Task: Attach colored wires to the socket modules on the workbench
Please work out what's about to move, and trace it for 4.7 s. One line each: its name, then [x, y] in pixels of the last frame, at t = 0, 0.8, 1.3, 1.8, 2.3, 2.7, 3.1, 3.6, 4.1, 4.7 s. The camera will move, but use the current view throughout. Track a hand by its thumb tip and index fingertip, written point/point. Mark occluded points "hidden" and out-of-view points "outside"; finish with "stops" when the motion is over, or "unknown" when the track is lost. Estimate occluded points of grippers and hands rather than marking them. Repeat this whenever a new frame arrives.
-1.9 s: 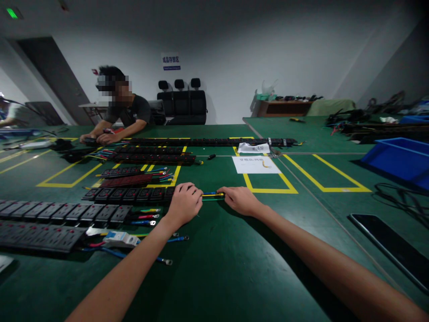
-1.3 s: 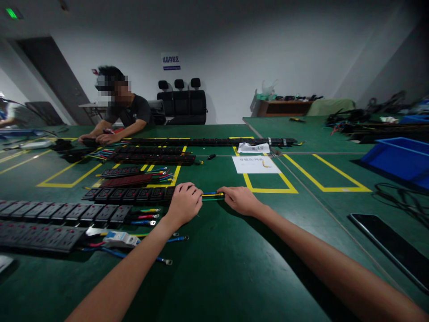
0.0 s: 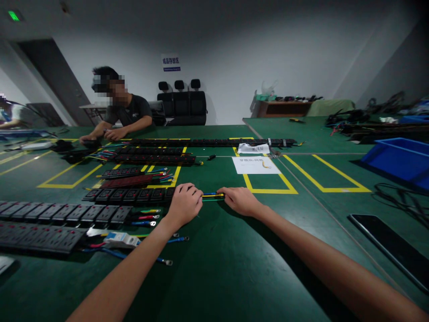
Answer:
left hand: [201, 198]/[202, 196] [201, 198]/[201, 197] [201, 198]/[203, 194] [198, 198]/[199, 185] [199, 198]/[198, 195] stops
right hand: [224, 195]/[218, 193] [224, 194]/[223, 194] [223, 193]/[223, 195] [214, 187]/[221, 185] [217, 192]/[219, 190] [219, 187]/[220, 189] [224, 188]/[220, 186] stops

